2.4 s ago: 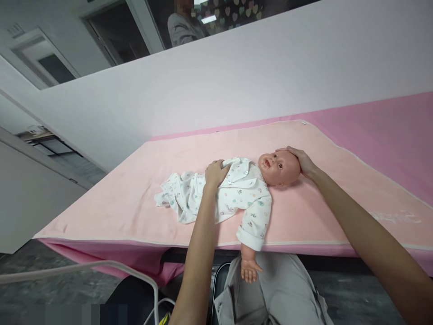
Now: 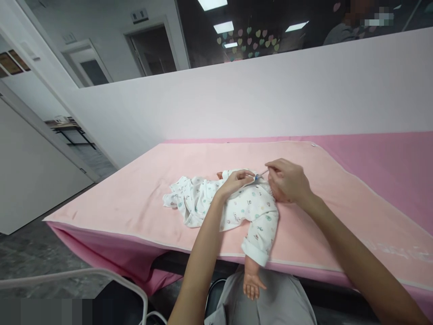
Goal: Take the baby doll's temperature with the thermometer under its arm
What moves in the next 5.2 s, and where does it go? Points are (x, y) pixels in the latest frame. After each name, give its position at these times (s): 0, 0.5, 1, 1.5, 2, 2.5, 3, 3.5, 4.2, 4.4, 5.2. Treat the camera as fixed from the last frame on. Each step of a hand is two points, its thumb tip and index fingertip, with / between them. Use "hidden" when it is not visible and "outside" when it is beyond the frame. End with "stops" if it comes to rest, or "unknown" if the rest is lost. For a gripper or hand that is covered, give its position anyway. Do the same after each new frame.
thermometer with blue end: (261, 175) (263, 170) (261, 172) (257, 174) (269, 176) (312, 229) hidden hidden hidden hidden (287, 211)
left hand: (255, 179)/(255, 177) (247, 173)/(248, 175) (245, 173)/(248, 174) (243, 174)/(248, 172) (253, 182)/(256, 174) (259, 185)/(260, 179) (257, 182)/(257, 175) (258, 183)/(259, 179) (260, 190)/(264, 183) (258, 188)/(263, 179) (253, 188)/(261, 179)
right hand: (273, 168)/(265, 168) (289, 171)/(285, 168) (287, 178)/(281, 174) (282, 184)/(277, 179) (294, 178)/(290, 173) (331, 246)/(322, 243) (268, 195)/(261, 188) (263, 189)/(255, 181) stops

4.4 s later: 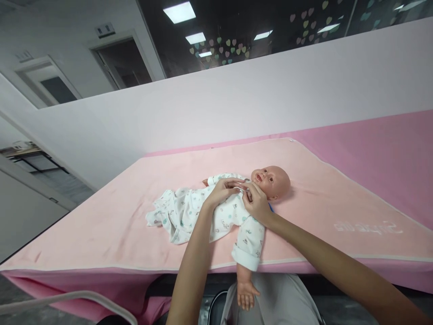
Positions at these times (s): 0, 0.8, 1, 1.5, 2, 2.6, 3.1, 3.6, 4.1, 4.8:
left hand: (242, 191)/(246, 181) (238, 191)/(245, 181) (238, 188)/(245, 182) (239, 186)/(243, 181) (239, 186)/(240, 182) (232, 191)/(235, 185) (226, 201)/(228, 188) (225, 200)/(229, 192) (225, 200)/(229, 188) (225, 193)/(226, 189)
right hand: (245, 191)/(239, 186) (246, 191)/(240, 186) (246, 195)/(238, 188) (248, 195)/(239, 189) (248, 195)/(238, 191) (240, 195)/(230, 189) (231, 197)/(221, 195) stops

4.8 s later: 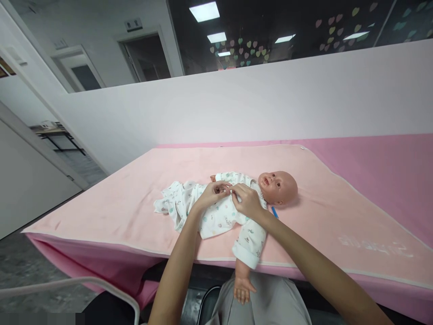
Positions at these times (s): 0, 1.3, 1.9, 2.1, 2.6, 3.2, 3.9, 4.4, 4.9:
thermometer with blue end: (276, 215) (276, 215) (276, 215) (276, 215) (276, 215) (276, 215) (307, 236) outside (272, 183)
left hand: (231, 191)/(233, 187) (214, 205)/(216, 201) (212, 203)/(214, 204) (211, 203)/(214, 201) (215, 205)/(215, 205) (246, 175)/(247, 174) (246, 176)/(247, 177) stops
right hand: (235, 194)/(228, 192) (220, 199)/(219, 200) (220, 199)/(218, 201) (220, 199)/(217, 199) (228, 204)/(223, 199) (283, 229)/(280, 229) (304, 225)/(308, 240) (384, 113)/(343, 144) (282, 176)/(281, 194)

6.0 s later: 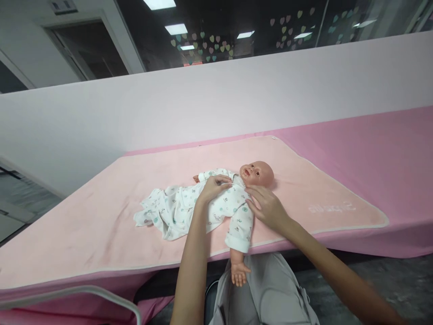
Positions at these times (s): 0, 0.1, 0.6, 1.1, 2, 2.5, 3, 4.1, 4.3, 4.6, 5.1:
left hand: (232, 185)/(233, 183) (231, 183)/(232, 182) (230, 180)/(234, 178) (231, 183)/(231, 178) (231, 184)/(231, 173) (225, 179)/(228, 175) (217, 196)/(218, 193) (218, 192)/(218, 189) (218, 194)/(218, 190) (218, 193)/(218, 188) (217, 194)/(219, 192)
right hand: (249, 200)/(243, 190) (237, 189)/(227, 181) (234, 183)/(225, 177) (234, 184)/(225, 177) (234, 183)/(222, 177) (234, 191)/(223, 192) (225, 188)/(217, 183) (225, 189)/(218, 191) stops

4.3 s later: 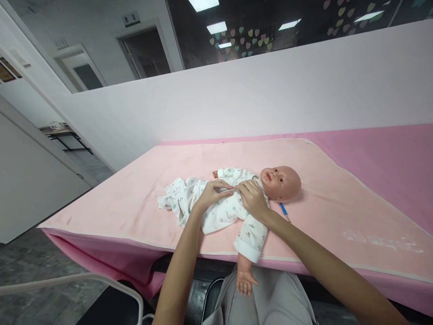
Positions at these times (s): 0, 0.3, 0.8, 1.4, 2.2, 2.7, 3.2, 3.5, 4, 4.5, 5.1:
thermometer with blue end: (286, 212) (286, 212) (286, 212) (286, 212) (286, 212) (286, 212) (286, 212) (286, 212) (286, 212) (286, 212) (256, 187)
left hand: (234, 193)/(235, 189) (234, 192)/(235, 187) (233, 193)/(235, 191) (233, 193)/(235, 190) (215, 194)/(218, 195) (219, 201)/(222, 199) (216, 203)/(220, 199) (216, 201)/(220, 196) (216, 202)/(218, 203) (226, 180)/(227, 177) (234, 172)/(237, 175)
right hand: (242, 190)/(234, 191) (242, 190)/(234, 190) (241, 190)/(234, 191) (241, 190)/(235, 190) (245, 190)/(236, 188) (244, 190)/(235, 189) (244, 190)/(236, 189) (243, 189)/(235, 190) (252, 199)/(243, 195) (296, 238)/(297, 236) (268, 192)/(265, 195)

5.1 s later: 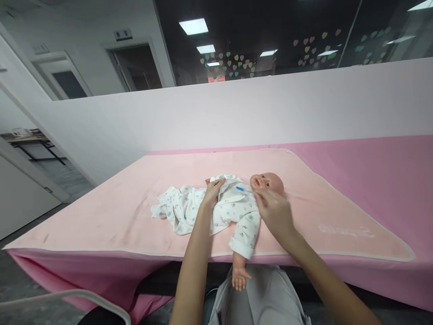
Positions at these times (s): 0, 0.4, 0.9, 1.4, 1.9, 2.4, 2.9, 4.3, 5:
left hand: (226, 178)/(229, 182) (224, 175)/(226, 184) (224, 175)/(220, 182) (223, 176)/(218, 186) stops
right hand: (256, 194)/(254, 197) (234, 183)/(233, 186) (233, 184)/(231, 187) (252, 175)/(256, 180) (260, 168)/(258, 174) (269, 169)/(264, 173) (279, 167)/(273, 168) (270, 170)/(262, 177) (270, 171)/(264, 176)

